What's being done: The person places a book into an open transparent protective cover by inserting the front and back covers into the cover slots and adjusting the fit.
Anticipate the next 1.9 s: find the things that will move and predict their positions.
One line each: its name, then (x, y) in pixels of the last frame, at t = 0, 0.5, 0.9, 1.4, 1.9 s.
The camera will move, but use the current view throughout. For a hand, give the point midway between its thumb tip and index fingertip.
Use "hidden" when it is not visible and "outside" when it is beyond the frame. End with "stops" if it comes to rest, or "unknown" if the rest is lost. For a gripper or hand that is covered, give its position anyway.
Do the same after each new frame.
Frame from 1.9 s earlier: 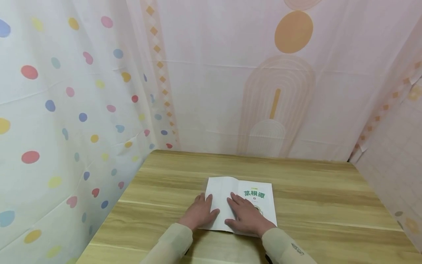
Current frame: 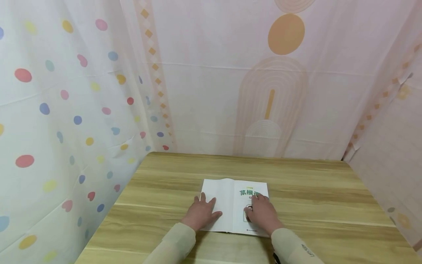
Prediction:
right hand: (239, 203) (253, 196) (258, 194) (261, 193) unknown

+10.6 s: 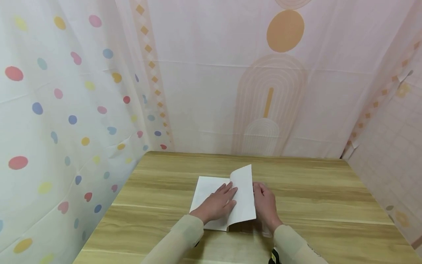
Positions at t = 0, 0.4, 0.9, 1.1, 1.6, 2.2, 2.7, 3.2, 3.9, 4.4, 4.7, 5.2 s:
illustrated paperback book: (226, 201) (222, 201) (221, 201) (219, 201) stops
left hand: (226, 193) (228, 192) (226, 198) (224, 198) (221, 198) (223, 203) (224, 204) (227, 203) stops
right hand: (241, 184) (234, 189) (232, 194) (235, 196) (234, 202) stops

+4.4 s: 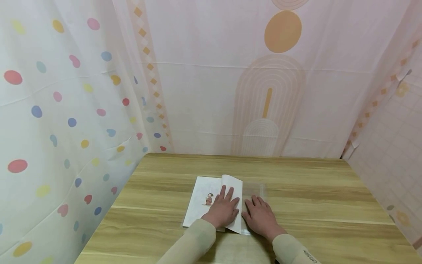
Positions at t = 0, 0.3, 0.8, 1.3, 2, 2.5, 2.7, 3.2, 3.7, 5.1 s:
illustrated paperback book: (216, 202) (216, 202) (217, 203) (218, 203) (219, 203) (220, 203) (221, 203) (223, 205) (224, 204) (228, 205)
transparent plastic book cover: (250, 208) (250, 208) (251, 208) (252, 208) (253, 209) (255, 207) (256, 207) (258, 205) (259, 205) (265, 203)
left hand: (228, 203) (227, 203) (228, 202) (231, 199) (220, 198) (224, 200) stops

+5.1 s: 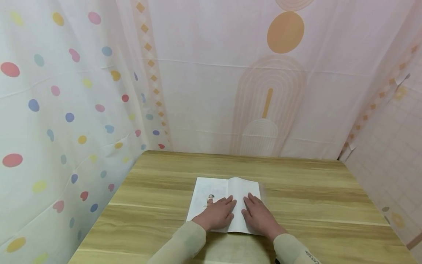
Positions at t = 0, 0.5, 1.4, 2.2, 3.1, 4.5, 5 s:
right hand: (234, 203) (234, 204) (234, 205) (247, 194) (259, 204) (252, 191) unknown

